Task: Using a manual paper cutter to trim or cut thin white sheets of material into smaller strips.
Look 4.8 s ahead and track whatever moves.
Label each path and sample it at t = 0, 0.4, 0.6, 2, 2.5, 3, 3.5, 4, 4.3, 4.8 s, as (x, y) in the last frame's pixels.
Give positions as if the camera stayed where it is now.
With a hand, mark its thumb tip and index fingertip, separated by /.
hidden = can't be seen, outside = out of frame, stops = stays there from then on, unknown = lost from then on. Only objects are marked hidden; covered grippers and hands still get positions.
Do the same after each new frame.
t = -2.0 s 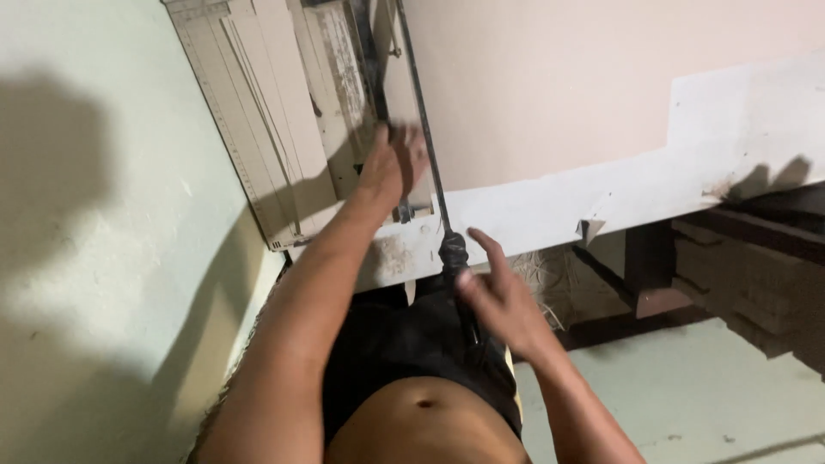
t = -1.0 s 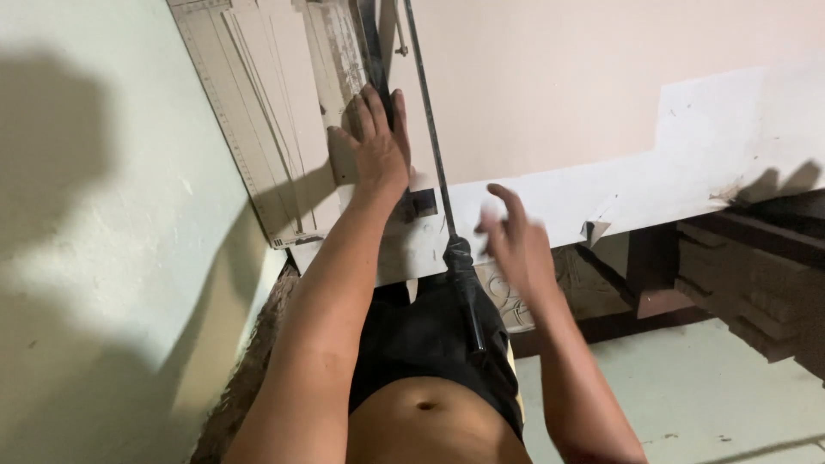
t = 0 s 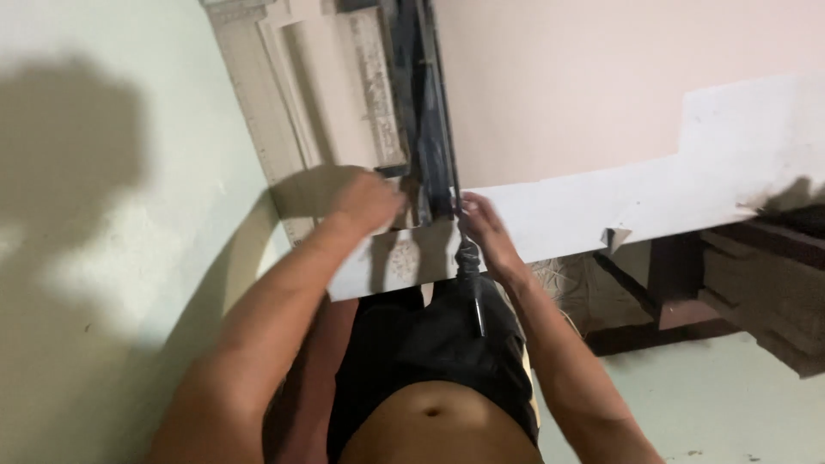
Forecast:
beige cardboard sheet: (561, 84) (561, 99) (563, 104) (562, 101) (542, 113) (540, 89) (544, 81) (544, 81) (534, 99) (526, 91)
pile of beige cardboard strips: (303, 116) (303, 116) (303, 116) (303, 116) (303, 116) (303, 116) (303, 116) (303, 116) (316, 103) (315, 104)
beige cardboard strip: (348, 129) (322, 112) hidden hidden hidden hidden hidden hidden hidden hidden
beige cardboard strip: hidden hidden hidden (432, 109) (327, 123) hidden hidden hidden hidden hidden
beige cardboard strip: hidden hidden hidden hidden hidden hidden (435, 103) (390, 117) hidden hidden
left hand: (384, 210)/(382, 215) (399, 176)/(400, 160) (419, 158)/(419, 122) (429, 141)/(435, 134) (346, 186)/(361, 181) (428, 169)/(420, 87) (428, 165)/(421, 89) (409, 201)/(409, 207) (375, 138)/(342, 94) (438, 139)/(411, 64)
right hand: (478, 204)/(468, 195) (534, 191)/(537, 208) (518, 202)/(516, 213) (515, 295)/(513, 241) (539, 208)/(541, 214) (512, 182)/(501, 200) (452, 262)/(474, 228) (542, 182)/(549, 189) (528, 196)/(532, 207) (510, 181)/(494, 195)

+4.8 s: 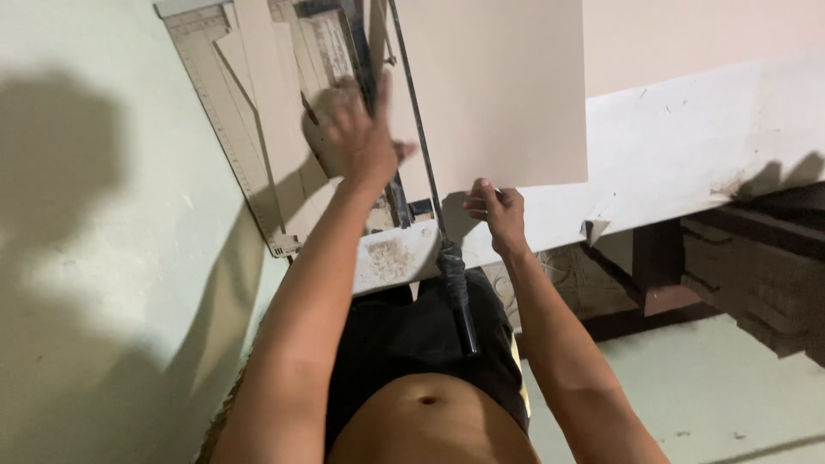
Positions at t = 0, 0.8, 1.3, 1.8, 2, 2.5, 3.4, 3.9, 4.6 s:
beige cardboard sheet: (490, 90) (495, 84) (493, 101) (474, 93) (481, 91) (481, 91) (463, 107) (470, 98) (470, 98)
beige cardboard strip: hidden (404, 104) (306, 118) (296, 113) (296, 113) (296, 113) hidden hidden hidden
beige cardboard strip: hidden hidden hidden hidden hidden hidden hidden (408, 104) (292, 121)
left hand: (409, 141)/(374, 68) (406, 171)/(392, 105) (381, 197)/(386, 191) (406, 174)/(390, 105) (407, 176)/(391, 104) (407, 172)/(412, 165) (407, 173)/(389, 94) (406, 172)/(396, 99) (315, 187)/(327, 182)
right hand: (482, 180)/(468, 194) (438, 298)/(469, 239) (507, 189)/(507, 200) (464, 203)/(464, 215) (428, 295)/(457, 237) (478, 255)/(478, 237) (468, 203)/(465, 212) (438, 276)/(460, 232) (449, 214)/(447, 206)

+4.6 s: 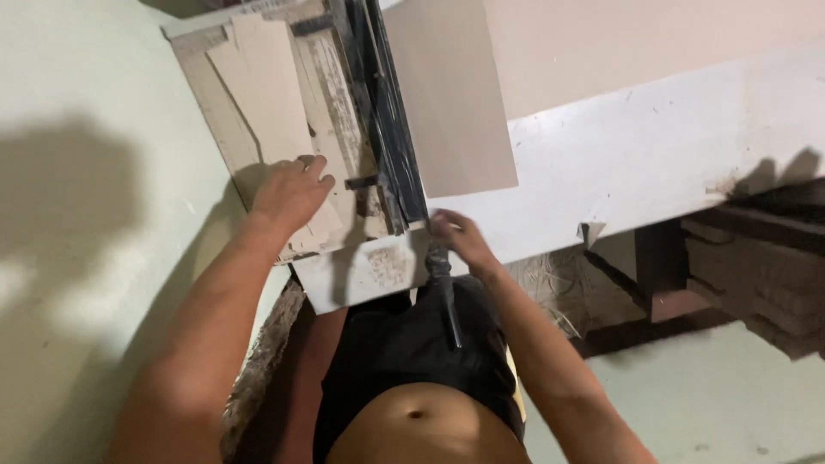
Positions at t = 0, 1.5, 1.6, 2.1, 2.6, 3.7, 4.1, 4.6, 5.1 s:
beige cardboard sheet: (454, 97) (454, 97) (454, 97) (452, 119) (421, 106) (429, 105) (428, 108) (411, 128) (411, 109)
beige cardboard strip: hidden (398, 107) (398, 107) (283, 126) hidden hidden hidden hidden hidden
beige cardboard strip: hidden hidden hidden hidden hidden (394, 112) (286, 121) hidden hidden
left hand: (309, 191)/(321, 187) (399, 177)/(389, 110) (397, 174)/(403, 121) (340, 189)/(335, 186) (399, 182)/(381, 112) (403, 189)/(407, 146) (331, 223)/(341, 217) (359, 184)/(364, 158) (398, 183)/(380, 122)
right hand: (441, 215)/(439, 208) (425, 283)/(448, 236) (424, 289)/(451, 238) (495, 192)/(499, 161) (464, 182)/(468, 156) (438, 265)/(456, 227) (435, 193)/(472, 169) (443, 198)/(448, 170) (438, 193)/(450, 167)

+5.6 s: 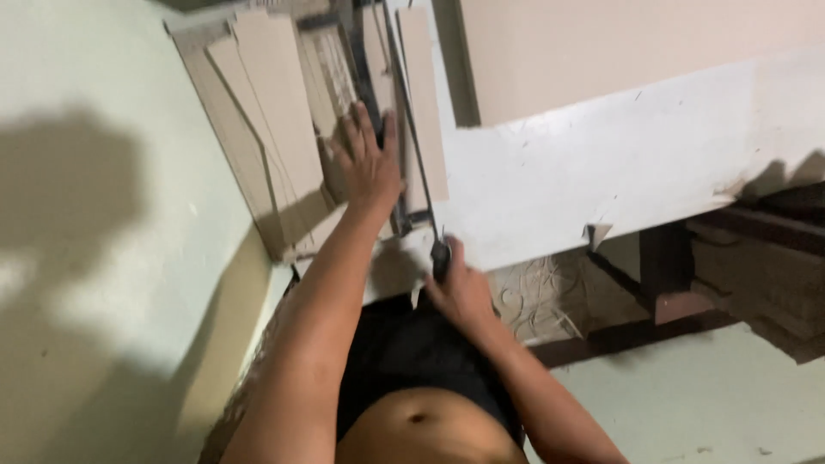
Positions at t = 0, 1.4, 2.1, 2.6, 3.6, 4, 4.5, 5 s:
beige cardboard sheet: (423, 106) (393, 109) (400, 104) (400, 104) hidden hidden hidden hidden
left hand: (400, 179)/(391, 114) (384, 169)/(382, 130) (399, 175)/(381, 103) (403, 166)/(389, 112) (334, 190)/(321, 158) (297, 104)/(236, 75) (319, 180)/(272, 168) (329, 198)/(267, 191)
right hand: (425, 271)/(444, 235) (423, 175)/(415, 172) (421, 277)/(446, 231) (429, 295)/(457, 238) (466, 254)/(476, 223) (496, 193)/(518, 177) (482, 201)/(510, 172) (544, 111)/(558, 122)

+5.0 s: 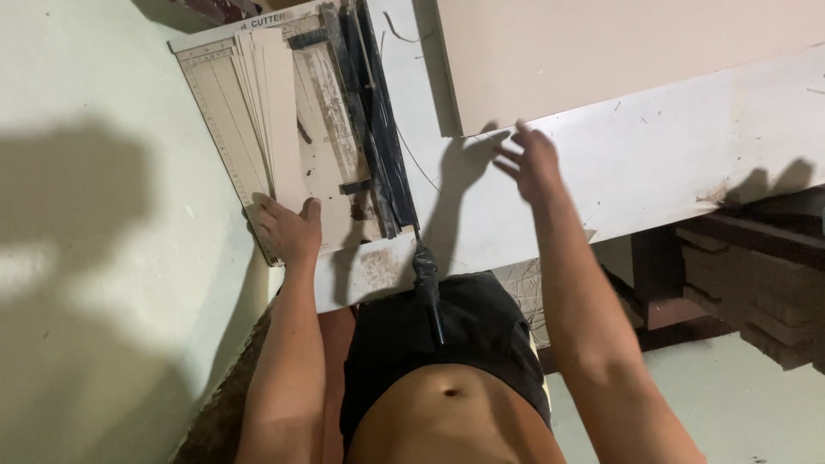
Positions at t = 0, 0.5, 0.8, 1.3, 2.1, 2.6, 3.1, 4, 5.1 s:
beige cardboard sheet: (625, 49) (634, 44) (603, 58) (600, 62) (647, 59) (609, 84) (606, 126) (571, 91) (589, 102)
left hand: (316, 204)/(258, 198) (327, 197)/(270, 175) (302, 193)/(262, 182) (294, 193)/(266, 196) (297, 205)/(262, 193) (323, 204)/(295, 169) (367, 202)/(355, 173) (384, 186)/(367, 116) (300, 197)/(315, 191)
right hand: (515, 123)/(533, 133) (543, 98)/(544, 113) (502, 167)/(490, 173) (456, 177)/(448, 175) (567, 166)/(572, 168) (530, 181)/(534, 187) (517, 224)/(519, 227) (432, 238)/(445, 210) (509, 197)/(514, 208)

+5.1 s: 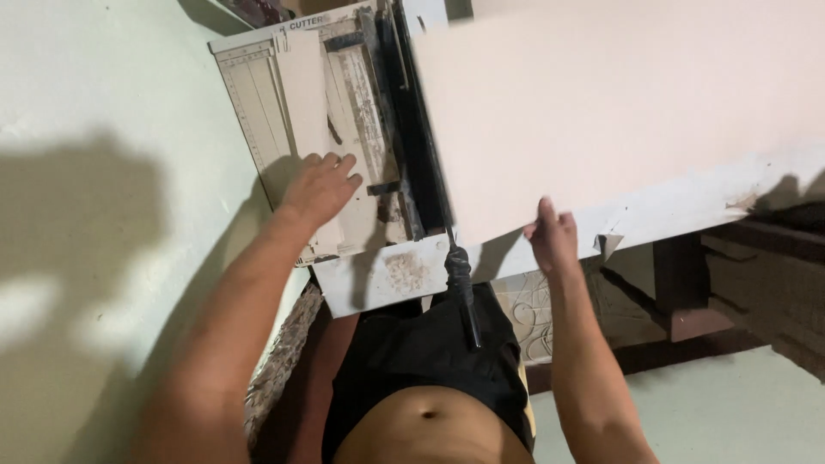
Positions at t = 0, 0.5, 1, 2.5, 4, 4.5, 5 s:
beige cardboard sheet: (632, 103) (636, 142) (628, 125) (616, 84) (616, 84) (616, 84) (615, 73)
beige cardboard strip: hidden hidden hidden hidden hidden (412, 115) (357, 143)
left hand: (334, 195)/(348, 189) (396, 176)/(394, 146) (406, 173)/(400, 134) (416, 182)/(404, 118) (414, 180)/(403, 115) (414, 181)/(405, 113) (398, 206)/(394, 214)
right hand: (542, 199)/(546, 211) (545, 242)/(546, 248) (538, 231)/(537, 237) (446, 278)/(458, 236) (498, 196)/(494, 210) (446, 272)/(457, 235) (449, 220)/(448, 193)

